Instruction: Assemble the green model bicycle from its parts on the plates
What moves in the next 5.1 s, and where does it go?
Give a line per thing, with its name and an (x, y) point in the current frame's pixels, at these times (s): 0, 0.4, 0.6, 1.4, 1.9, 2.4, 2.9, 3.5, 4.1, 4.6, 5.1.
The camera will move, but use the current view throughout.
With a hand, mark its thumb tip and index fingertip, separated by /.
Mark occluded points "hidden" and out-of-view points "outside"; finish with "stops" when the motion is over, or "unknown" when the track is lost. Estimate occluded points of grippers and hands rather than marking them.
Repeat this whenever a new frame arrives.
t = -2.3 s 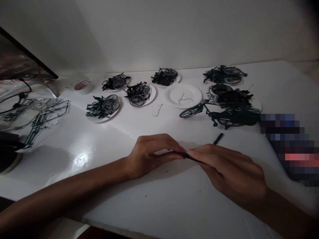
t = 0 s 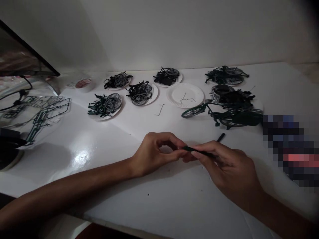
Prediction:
green model bicycle: (223, 116) (223, 116) (223, 116) (223, 116) (223, 116) (223, 116) (223, 116) (223, 116) (223, 116) (219, 127) (216, 130)
small dark green bicycle rack part: (194, 150) (195, 150) (195, 150) (195, 143) (195, 143) (195, 146) (191, 152) (197, 149) outside (311, 104) (251, 130)
left hand: (190, 155)/(185, 149) (187, 153)/(185, 148) (189, 154)/(186, 151) (186, 147)/(183, 145) (181, 144)/(182, 143) (187, 155)/(188, 148) (185, 153)/(188, 154) (185, 154)/(189, 153) (237, 126)/(241, 119) (235, 107)/(226, 117) (233, 106)/(226, 115)
right hand: (193, 153)/(191, 152) (194, 148)/(190, 155) (192, 149)/(190, 155) (200, 144)/(200, 143) (201, 145)/(204, 141) (201, 143)/(206, 139) (192, 151)/(193, 147) (197, 151)/(199, 149) outside outside (251, 130)/(250, 125)

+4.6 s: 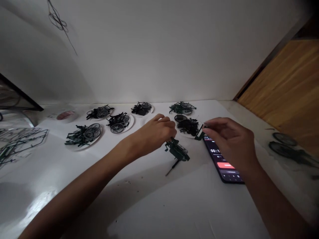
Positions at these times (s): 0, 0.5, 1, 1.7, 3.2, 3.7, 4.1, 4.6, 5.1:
green model bicycle: (174, 147) (172, 149) (170, 148) (170, 148) (165, 147) (166, 148) stops
small dark green bicycle rack part: (201, 131) (181, 148) (179, 148) (177, 145) (175, 145) (178, 142) (183, 138) (178, 140) (182, 138)
left hand: (172, 134)/(170, 140) (168, 134)/(168, 139) (166, 133)/(166, 138) (166, 134)/(166, 139) (160, 132)/(158, 139) (162, 136)/(160, 140) (165, 134)/(165, 139) stops
right hand: (202, 129)/(204, 124) (181, 148)/(181, 145) (181, 149)/(179, 145) (180, 150)/(173, 142) (178, 144)/(173, 142) (179, 144)/(176, 134) (188, 134)/(189, 131) (181, 138)/(182, 139) (187, 136)/(189, 125)

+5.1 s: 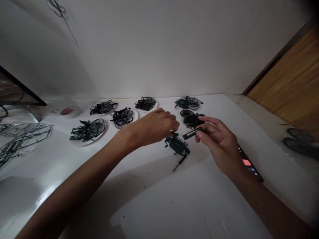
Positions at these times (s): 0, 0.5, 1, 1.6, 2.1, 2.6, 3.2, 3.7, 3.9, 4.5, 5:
green model bicycle: (176, 143) (180, 148) (180, 148) (176, 142) (175, 141) (174, 138) (167, 135) (163, 136) (163, 136) (160, 136) (159, 135)
small dark green bicycle rack part: (191, 133) (193, 132) (199, 128) (202, 130) (195, 133) (192, 132) hidden hidden hidden hidden hidden
left hand: (174, 132)/(174, 134) (190, 137)/(193, 129) (193, 134)/(199, 127) (172, 131)/(180, 133) (172, 130)/(173, 135) (171, 129)/(169, 132) (160, 113)/(160, 112) (152, 112)/(154, 110) (153, 115)/(154, 114) (139, 109)/(144, 108) (135, 105)/(138, 108)
right hand: (198, 131)/(199, 119) (198, 135)/(198, 122) (196, 133)/(204, 118) (204, 131)/(209, 119) (198, 135)/(204, 120) (195, 134)/(201, 123) (192, 137)/(193, 130) (184, 142)/(176, 139) (181, 141)/(174, 134) (180, 142)/(174, 136) (178, 134)/(179, 117)

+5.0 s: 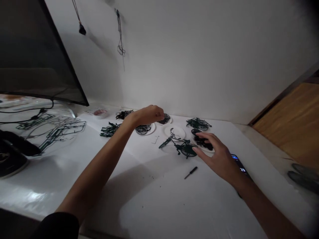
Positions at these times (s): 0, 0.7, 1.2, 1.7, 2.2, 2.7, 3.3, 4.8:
green model bicycle: (178, 144) (173, 142) (174, 145) (176, 146) (190, 148) (194, 149) (183, 154) (170, 150)
left hand: (163, 118)/(163, 120) (168, 134)/(169, 130) (169, 135)/(169, 132) (170, 136)/(169, 133) (172, 136)/(172, 133) (172, 136)/(172, 135) (161, 152)/(167, 155) (171, 172)/(169, 151)
right hand: (194, 146)/(196, 133) (180, 142)/(177, 143) (181, 143)/(177, 143) (182, 142)/(180, 144) (195, 142)/(194, 141) (204, 146)/(200, 146) (196, 153)/(189, 149) (170, 159)/(166, 150)

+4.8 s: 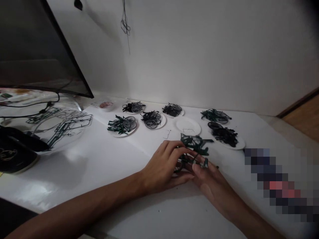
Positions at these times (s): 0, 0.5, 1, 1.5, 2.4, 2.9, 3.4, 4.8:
green model bicycle: (192, 150) (189, 154) (192, 158) (195, 159) (192, 159) (196, 160) (195, 163) (216, 145)
left hand: (194, 178)/(192, 152) (190, 177)/(187, 166) (176, 167)/(174, 167) (185, 169)/(173, 165) (181, 165)/(170, 165) (179, 165)/(170, 166) (179, 166)/(169, 168) (169, 157)/(162, 157)
right hand: (193, 163)/(185, 149) (195, 160)/(188, 150) (193, 178)/(188, 157) (191, 177)/(193, 160) (188, 171)/(191, 160) (189, 170)/(193, 163) (188, 172)/(191, 164) (210, 149)/(212, 144)

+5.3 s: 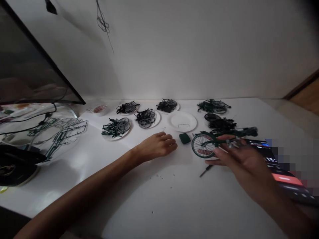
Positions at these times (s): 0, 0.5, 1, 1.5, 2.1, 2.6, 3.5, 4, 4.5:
green model bicycle: (220, 141) (207, 151) (195, 162) (192, 165) (191, 167) stops
thin metal wire piece: (169, 145) (167, 146) (168, 152) (169, 156) (170, 159) (170, 160) stops
left hand: (172, 147)/(173, 149) (169, 148)/(174, 148) (173, 154)/(177, 154) (172, 155)/(176, 157) (173, 156)/(176, 159) (172, 158)/(176, 161) (172, 159)/(176, 163) stops
right hand: (213, 146)/(215, 141) (207, 155)/(206, 147) (196, 171)/(194, 161) (193, 173)/(192, 163) (193, 175)/(191, 165) (191, 176)/(190, 165) stops

